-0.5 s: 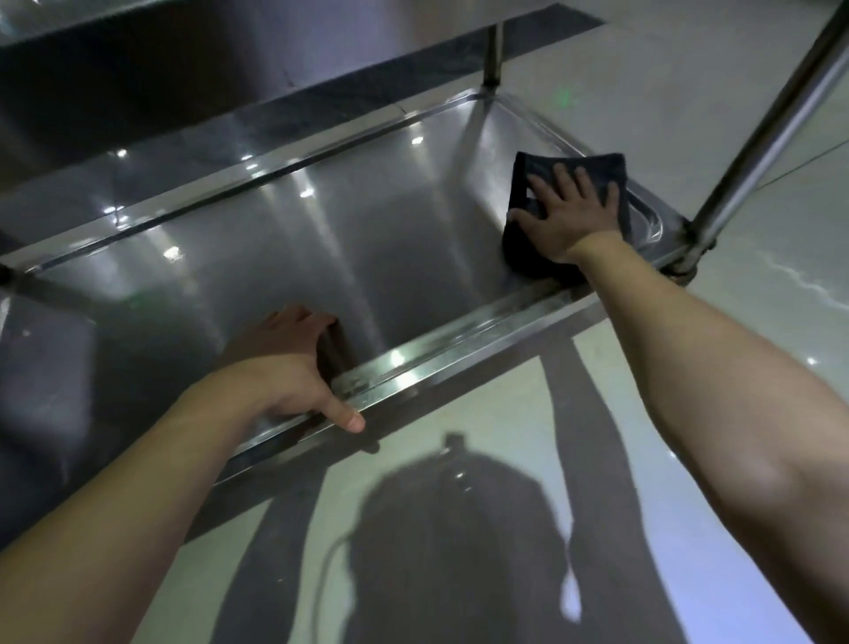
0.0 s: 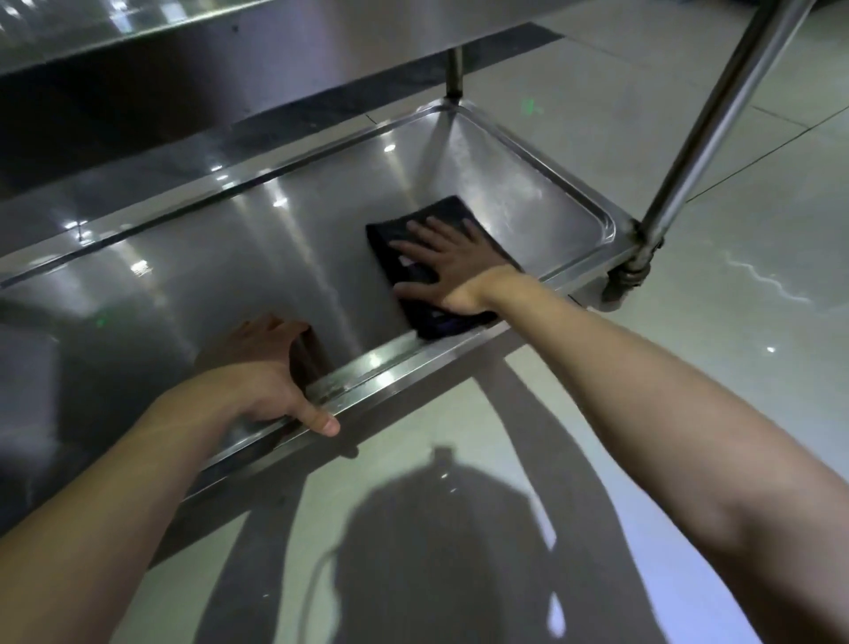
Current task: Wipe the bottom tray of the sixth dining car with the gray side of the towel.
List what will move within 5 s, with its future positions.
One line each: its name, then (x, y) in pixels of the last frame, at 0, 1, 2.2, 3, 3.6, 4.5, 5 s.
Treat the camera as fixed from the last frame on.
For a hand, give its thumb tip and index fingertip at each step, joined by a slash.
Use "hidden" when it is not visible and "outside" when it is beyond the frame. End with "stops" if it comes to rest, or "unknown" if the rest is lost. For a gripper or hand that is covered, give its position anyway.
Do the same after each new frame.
dark gray towel with black trim: (440, 266) (408, 330) (471, 173) (441, 329) (308, 385) (228, 292) (281, 405)
left hand: (358, 440)/(316, 319) (344, 437)/(297, 340) (439, 385)/(406, 288) (414, 438)/(332, 341) (260, 543)/(206, 415) (180, 517)/(138, 418) (183, 539)/(134, 430)
right hand: (395, 287)/(395, 238) (366, 333)/(380, 260) (428, 187)/(438, 156) (430, 402)/(406, 319) (308, 450)/(283, 356) (165, 338)/(187, 271) (291, 468)/(239, 402)

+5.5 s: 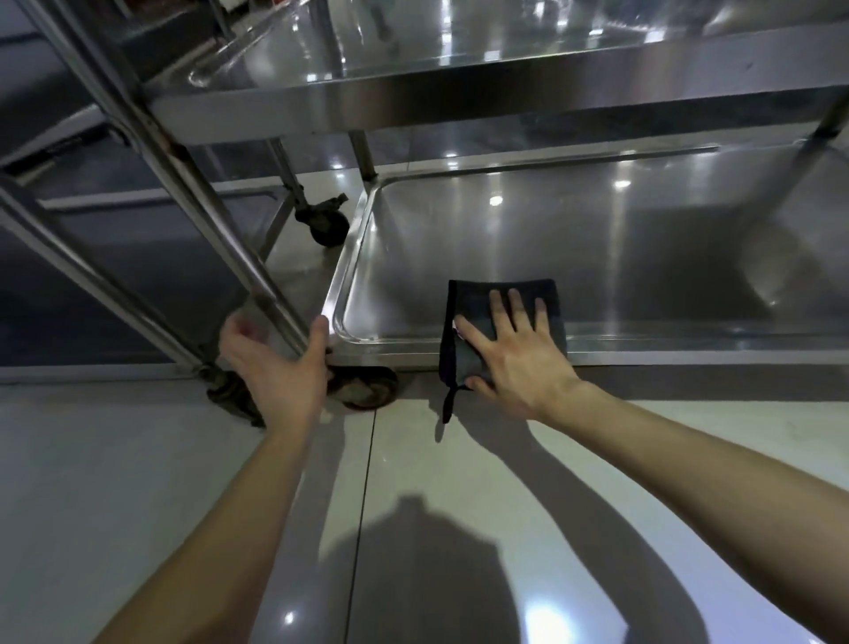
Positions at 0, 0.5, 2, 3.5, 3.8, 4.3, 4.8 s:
dark gray towel with black trim: (501, 332) (388, 309) (545, 356) hidden hidden hidden hidden
left hand: (324, 319)/(261, 317) (286, 297)/(279, 300) (517, 408)/(500, 378) unknown
right hand: (465, 375)/(461, 312) (339, 332)/(352, 281) (516, 357)/(521, 323) unknown

